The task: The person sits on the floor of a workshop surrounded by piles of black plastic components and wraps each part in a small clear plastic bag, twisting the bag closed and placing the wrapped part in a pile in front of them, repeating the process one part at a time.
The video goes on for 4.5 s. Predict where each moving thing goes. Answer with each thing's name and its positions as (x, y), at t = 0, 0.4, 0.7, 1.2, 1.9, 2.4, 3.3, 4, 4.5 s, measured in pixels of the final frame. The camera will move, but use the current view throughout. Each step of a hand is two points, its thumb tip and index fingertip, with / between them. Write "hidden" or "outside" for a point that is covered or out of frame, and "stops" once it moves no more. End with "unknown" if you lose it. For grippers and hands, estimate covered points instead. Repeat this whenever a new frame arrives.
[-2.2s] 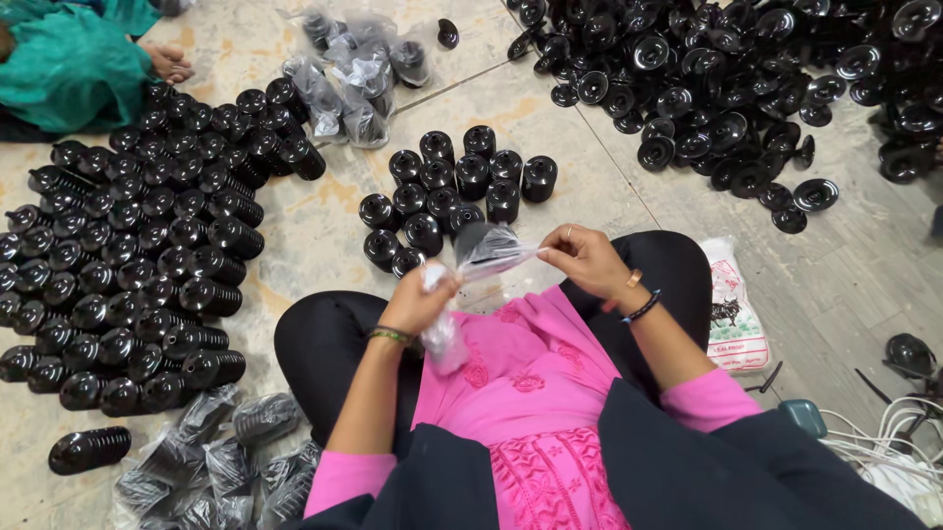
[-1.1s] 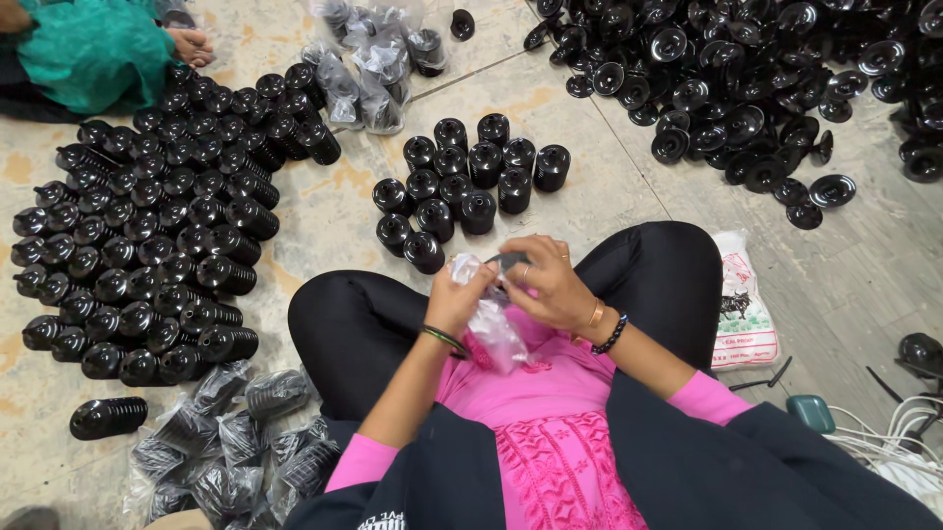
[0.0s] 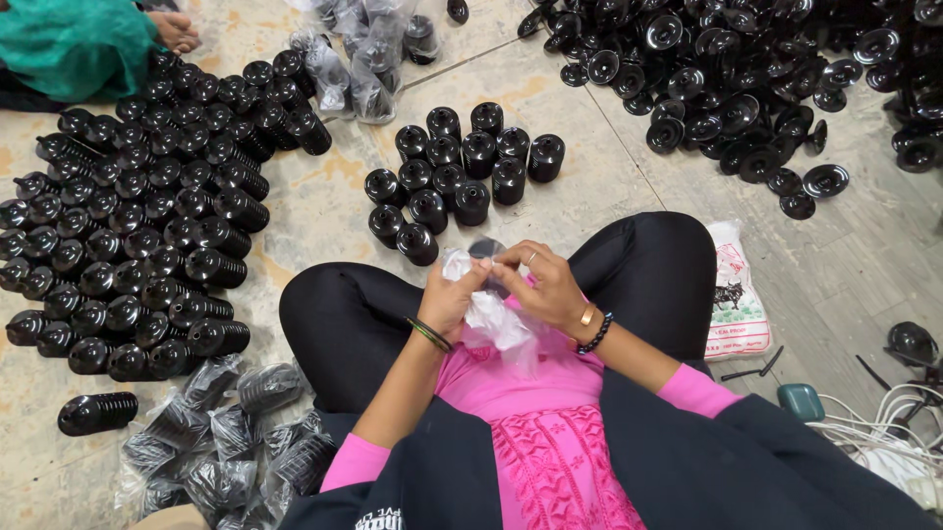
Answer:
bunch of clear plastic bags: (492, 312) (470, 316) (482, 322) (462, 306) (477, 317) (431, 335) (420, 269) (472, 265) (470, 278)
bagged stack of black parts: (488, 259) (475, 276) (512, 307) (496, 283) (491, 273) (462, 294) hidden hidden hidden
stack of black plastic parts: (508, 180) (508, 180) (508, 180) (508, 180) (508, 180) (508, 180) (506, 184) (504, 222) (504, 222)
left hand: (484, 261)/(480, 262) (453, 255)/(457, 262) (504, 280)/(491, 282) (486, 271)/(480, 274) (483, 275)/(477, 274) (437, 300)/(427, 300) (389, 220)/(413, 222) (466, 235)/(464, 234) (474, 241)/(474, 242)
right hand: (501, 272)/(503, 262) (507, 279)/(513, 278) (508, 263)/(512, 260) (502, 278)/(506, 270) (500, 284)/(504, 276) (488, 285)/(493, 282) (494, 195)/(502, 164) (495, 233)/(491, 229) (505, 240)/(502, 246)

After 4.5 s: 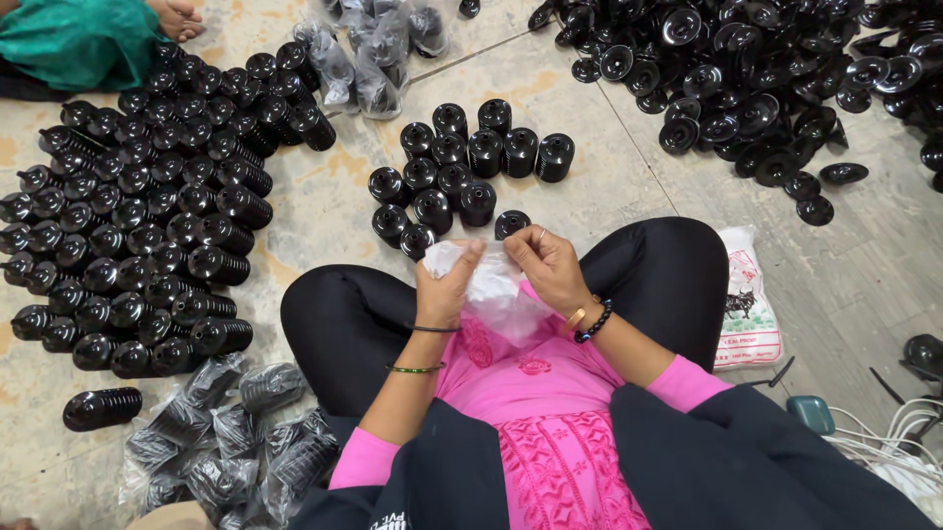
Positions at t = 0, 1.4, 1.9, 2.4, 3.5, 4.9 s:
bunch of clear plastic bags: (474, 283) (510, 288) (501, 290) (492, 284) (459, 316) (484, 321)
stack of black plastic parts: (511, 227) (514, 238) (507, 244) (498, 245) (498, 276) (511, 301)
small clear plastic bag: (504, 297) (513, 237) (505, 247) (498, 253) (503, 275) (508, 296)
left hand: (479, 245)/(479, 245) (491, 243)/(484, 238) (480, 238)/(476, 239) (475, 215)/(476, 214) (469, 275)/(467, 279) (504, 284)/(492, 286)
right hand: (510, 244)/(507, 250) (510, 222)/(512, 231) (517, 233)/(517, 220) (520, 215)/(516, 218) (545, 266)/(546, 262) (508, 289)/(506, 288)

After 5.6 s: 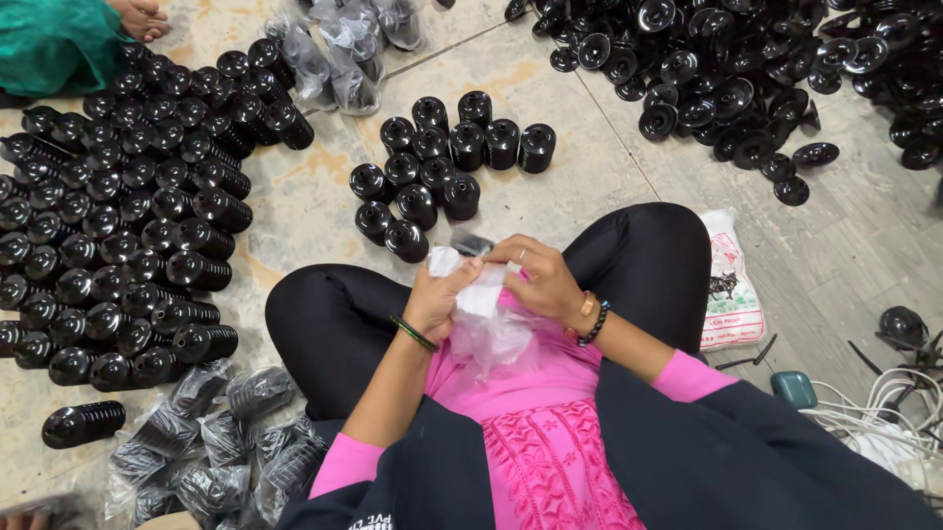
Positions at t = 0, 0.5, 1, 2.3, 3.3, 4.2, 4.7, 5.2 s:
bunch of clear plastic bags: (479, 306) (469, 305) (425, 273) (475, 300) (439, 256) (457, 252) (428, 360) (472, 282)
stack of black plastic parts: (473, 247) (484, 251) (497, 281) (473, 247) hidden (326, 192) stops
small clear plastic bag: (473, 247) (484, 254) (494, 278) (473, 247) hidden (326, 192) stops
small clear plastic bag: hidden hidden hidden hidden hidden (479, 261) (481, 319) (471, 255)
left hand: (475, 261)/(472, 258) (470, 252)/(469, 255) (487, 271)/(482, 264) (475, 254)/(467, 260) (415, 207)/(429, 211) (463, 216)/(462, 238) (436, 315)/(441, 316) (441, 232)/(440, 245)
right hand: (500, 275)/(492, 257) (489, 287)/(490, 276) (502, 270)/(492, 251) (488, 260)/(489, 254) (462, 217)/(468, 191) (488, 214)/(487, 221) (520, 299)/(510, 296) (468, 214)/(476, 226)

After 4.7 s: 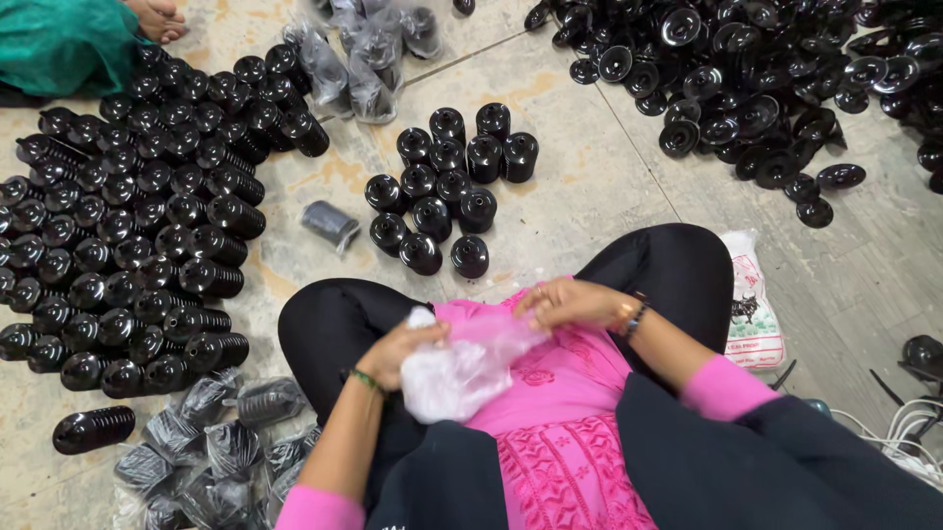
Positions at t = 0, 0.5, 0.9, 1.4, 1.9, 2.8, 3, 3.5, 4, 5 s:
bunch of clear plastic bags: (439, 375) (484, 293) (486, 295) (457, 315) (501, 355) (507, 334) (493, 347) (426, 298) (506, 335) (418, 303)
stack of black plastic parts: (470, 256) (470, 256) (497, 258) (522, 307) (511, 325) (512, 283) (515, 298) (522, 337) (500, 281) hidden
small clear plastic bag: (494, 336) (483, 267) (496, 261) (514, 287) (503, 315) (508, 281) (510, 293) (515, 326) (497, 276) (508, 306)
left hand: (448, 329)/(452, 330) (454, 242)/(452, 255) (473, 251)/(465, 249) (466, 273)/(470, 272) (498, 276)/(503, 285) (499, 280)/(488, 289) (498, 297)/(494, 293) (504, 310)/(499, 306) (494, 282)/(484, 286) (498, 307)/(501, 292)
right hand: (534, 316)/(523, 313) (482, 226)/(489, 238) (498, 259)/(500, 258) (549, 247)/(550, 250) (525, 307)/(521, 296) (520, 308)/(522, 295) (519, 322)/(512, 308) (518, 300)/(518, 303) (514, 300)/(510, 277) (516, 299)/(509, 283)

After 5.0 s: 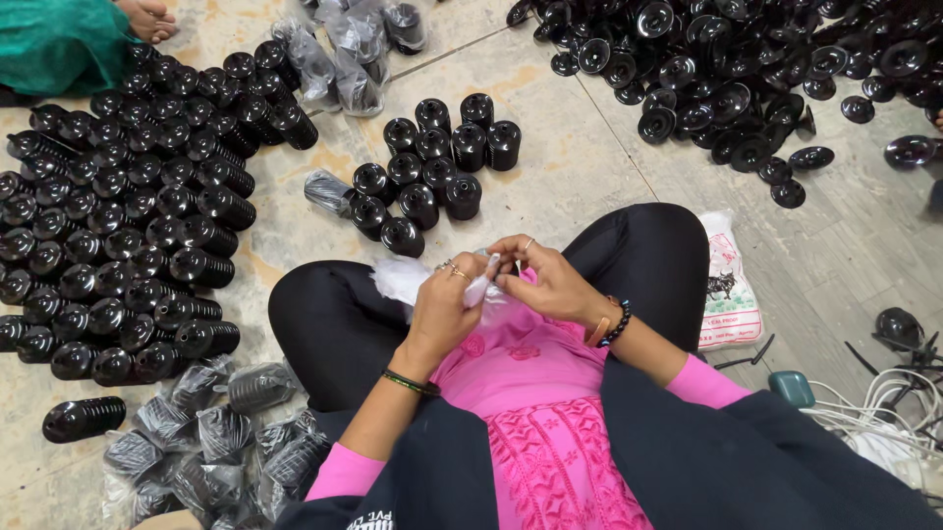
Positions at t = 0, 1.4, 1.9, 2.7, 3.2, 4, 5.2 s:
bunch of clear plastic bags: (405, 280) (451, 318) (270, 462) (432, 267) (457, 256) (478, 286) (448, 279)
stack of black plastic parts: (370, 216) (370, 216) (370, 216) (446, 214) (448, 207) (448, 207) (457, 242)
stack of black plastic parts: (402, 237) (402, 237) (403, 238) (498, 213) (505, 203) stops
stack of black plastic parts: (418, 206) (418, 206) (418, 206) (474, 194) stops
small clear plastic bag: (494, 283) (461, 266) hidden hidden hidden hidden hidden
small clear plastic bag: hidden hidden hidden hidden (471, 290) (487, 304) (456, 247)
left hand: (483, 284)/(485, 267) (446, 280)/(441, 280) (279, 389)/(268, 385) (461, 212)/(433, 223) (461, 227)/(458, 219) (469, 256)/(478, 266) (444, 223)/(433, 232)
right hand: (502, 276)/(494, 262) (484, 267)/(492, 267) (398, 249)/(383, 232) (499, 231)/(494, 199) (482, 230)/(480, 229) (503, 232)/(496, 238) (469, 224)/(469, 227)

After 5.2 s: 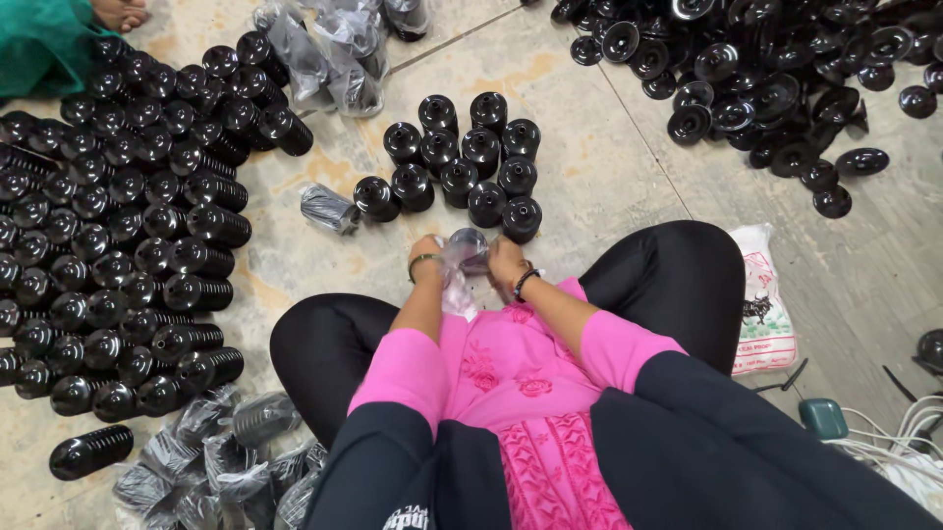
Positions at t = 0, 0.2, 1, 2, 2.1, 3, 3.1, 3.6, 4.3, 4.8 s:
bunch of clear plastic bags: (458, 289) (462, 279) (479, 336) (489, 341) (487, 344) (497, 342) (483, 335) (476, 357) (460, 355) (477, 352)
stack of black plastic parts: (467, 249) (477, 243) hidden (517, 299) (508, 296) (484, 275) (490, 285) (510, 323) (500, 311) (494, 302)
small clear plastic bag: (466, 255) (474, 246) (495, 300) (510, 301) (505, 299) (485, 279) (492, 288) (508, 321) (489, 318) (494, 303)
left hand: (453, 230)/(442, 237) (451, 212)/(453, 219) (476, 273)/(484, 277) (488, 297)/(481, 300) (483, 295)/(478, 299) (487, 292)/(482, 294) (474, 287)/(467, 290) (490, 305)/(487, 306) stops
right hand: (480, 232)/(480, 234) (473, 242)/(475, 233) (510, 319)/(503, 314) (510, 309)/(513, 305) (510, 321)/(508, 315) (508, 304)/(507, 292) (519, 285)/(520, 283) (507, 301)/(506, 294) (504, 327)/(498, 321) (503, 314)/(504, 304)

